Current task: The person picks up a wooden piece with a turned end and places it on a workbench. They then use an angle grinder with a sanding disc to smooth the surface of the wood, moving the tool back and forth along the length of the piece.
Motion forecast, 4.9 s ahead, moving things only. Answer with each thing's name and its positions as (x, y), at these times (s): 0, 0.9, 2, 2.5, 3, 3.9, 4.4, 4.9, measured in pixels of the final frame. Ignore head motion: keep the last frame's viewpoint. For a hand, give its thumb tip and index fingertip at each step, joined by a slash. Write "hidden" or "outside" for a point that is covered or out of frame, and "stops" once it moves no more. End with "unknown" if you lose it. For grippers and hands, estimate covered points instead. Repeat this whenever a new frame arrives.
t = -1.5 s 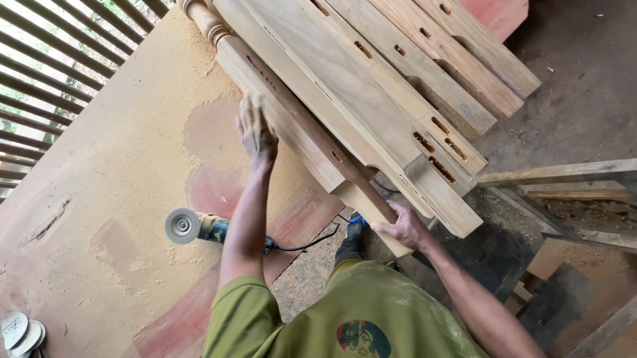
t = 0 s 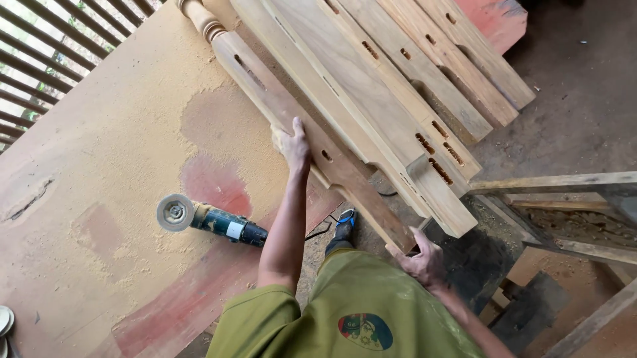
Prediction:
turned wooden post, darker grain: (294, 124) (294, 117) (288, 91) (284, 118) stops
turned wooden post, pale yellow: (383, 70) (383, 70) (383, 70) (408, 32) (514, 89) outside outside outside
angle grinder: (217, 222) (217, 222) (217, 222) (217, 222) (217, 222) (217, 222) (217, 222) (223, 207)
left hand: (295, 119)/(271, 125) (294, 111)/(278, 118) (295, 106)/(272, 99) (353, 19)/outside (430, 59)/(515, 28) outside (179, 356)/(172, 332) (159, 357)/(136, 327)
right hand: (389, 249)/(405, 230) (377, 242)/(394, 220) (469, 156)/(472, 156) (557, 109)/(538, 114) outside (362, 302)/(356, 304) (249, 254)/(268, 240) (229, 229)/(240, 205)

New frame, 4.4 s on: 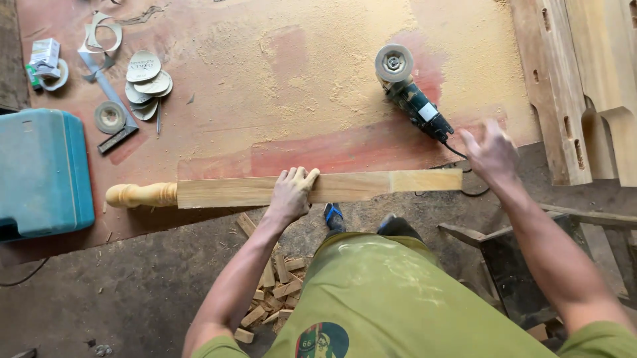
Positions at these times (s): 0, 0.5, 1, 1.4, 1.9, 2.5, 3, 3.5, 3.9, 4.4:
turned wooden post, pale yellow: (284, 189) (264, 169) (278, 159) stops
angle grinder: (416, 102) (431, 89) (448, 103) (449, 99) (453, 121) (455, 115) (457, 115) (457, 123) (458, 117) (453, 128)
worn dusty sanding disc: (394, 63) (394, 63) (442, 66) (446, 63) (439, 61) (443, 50) (442, 47) (446, 50) (449, 52) (452, 55)
small metal lock nut: (394, 63) (394, 63) (441, 67) (445, 64) (442, 63) (444, 52) hidden hidden hidden hidden
left hand: (304, 203)/(315, 177) (305, 190)/(294, 153) (433, 73)/(423, 71) (418, 70)/(424, 70) (444, 105)/(420, 91) (456, 80)/(425, 79) (457, 79)/(426, 78) (458, 84)/(426, 79) (459, 87)/(425, 83) (455, 97)/(436, 97)
right hand: (449, 138)/(469, 136) (425, 111)/(447, 95) (440, 116)/(463, 100) (442, 112)/(461, 98) (423, 77)/(435, 48) (426, 64)/(437, 33) (415, 51)/(442, 37) (425, 92)/(418, 67) (423, 78)/(426, 77) (434, 77)/(435, 69)

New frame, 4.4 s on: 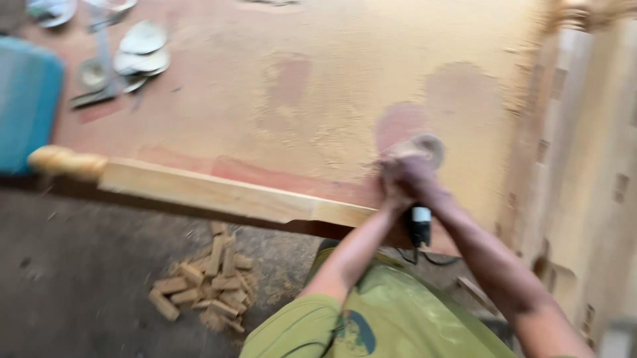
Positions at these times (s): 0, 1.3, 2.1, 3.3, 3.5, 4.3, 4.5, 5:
worn dusty sanding disc: (426, 151) (420, 153) (418, 153) (419, 154) (420, 142) (70, 27) stops
black sanding disc with pale paper back: (143, 38) (143, 38) (143, 38) (143, 38) (143, 38) (143, 38) (141, 31) (250, 23)
small metal lock nut: hidden (422, 154) (422, 153) (441, 198) hidden hidden hidden hidden
left hand: (430, 180)/(413, 171) (421, 168)/(402, 160) (416, 171)/(401, 160) (416, 145)/(411, 140) (410, 134)/(408, 134) (122, 26)/(122, 8) (134, 14)/(136, 24) (237, 32)/(232, 31)
right hand: (404, 163)/(409, 155) (417, 158)/(427, 150) (420, 154)/(424, 147) (432, 193)/(437, 194) (432, 194)/(435, 193) (444, 204)/(462, 216) (446, 212)/(462, 224) (275, 81)/(299, 109)

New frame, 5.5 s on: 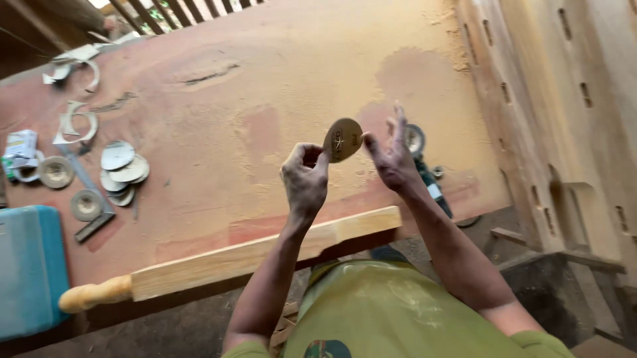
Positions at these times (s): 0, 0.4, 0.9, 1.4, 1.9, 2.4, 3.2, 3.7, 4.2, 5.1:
black sanding disc with pale paper back: (342, 140) (427, 175) (435, 116) (423, 126) (416, 130) (411, 140) (406, 143) (399, 146) (403, 142) (403, 143)
left hand: (329, 153)/(329, 154) (406, 166)/(401, 153) (395, 145)/(394, 138) (393, 145)/(392, 139) (404, 124)/(397, 125) (404, 140)/(401, 134) (396, 144)/(390, 142) (393, 147)/(381, 146) (400, 140)/(388, 134) (386, 173)/(377, 161)
right hand: (365, 137)/(391, 114) (432, 161)/(432, 157) (454, 109)/(451, 114) (441, 118)/(439, 122) (431, 120)/(429, 123) (421, 137)/(427, 135) (411, 143)/(414, 144) (404, 145)/(407, 146) (411, 155)/(422, 147) (438, 178)/(439, 170)

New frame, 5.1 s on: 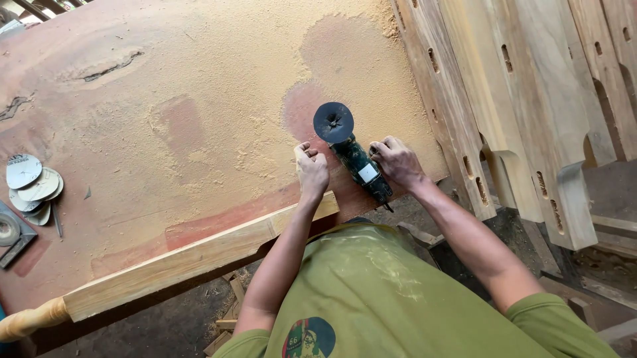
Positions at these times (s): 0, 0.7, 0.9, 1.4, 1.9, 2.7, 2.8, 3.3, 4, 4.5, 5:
small metal lock nut: (375, 151) (420, 171) (406, 162) (323, 126) stops
left hand: (318, 157)/(309, 145) (331, 154)/(312, 142) (347, 156)/(317, 137) (351, 141)/(324, 137) (358, 139)/(323, 137) (366, 142)/(337, 140) (364, 138)/(331, 139) (356, 140)/(328, 140) (359, 140)/(324, 138) (358, 139)/(325, 139) (362, 138)/(330, 140)
right hand: (373, 156)/(374, 147) (407, 170)/(418, 164) (395, 163)/(403, 155) (328, 131)/(327, 114) (332, 132)/(326, 124) (324, 132)/(338, 124) (328, 131)/(332, 121) (328, 128)/(337, 126) (328, 132)/(341, 125) (329, 131)/(343, 126) (332, 128)/(337, 125)

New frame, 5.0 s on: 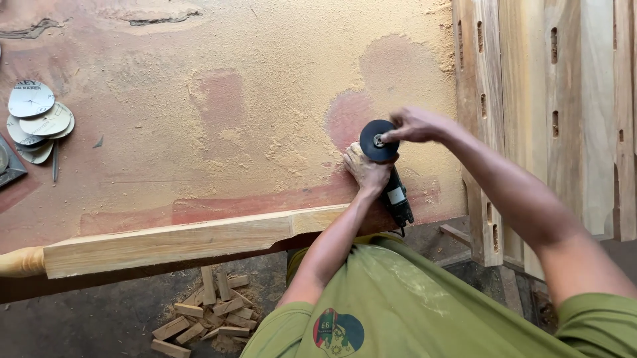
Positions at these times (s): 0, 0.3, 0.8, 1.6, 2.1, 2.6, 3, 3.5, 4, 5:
right hand: (382, 142)/(386, 140) (384, 137)/(366, 124) (384, 128)/(381, 116) (378, 141)/(380, 131) (376, 143)/(363, 133) (375, 141)/(357, 130) (384, 131)/(401, 135) (377, 142)/(386, 139) (375, 144)/(363, 138) (353, 124)/(357, 109)

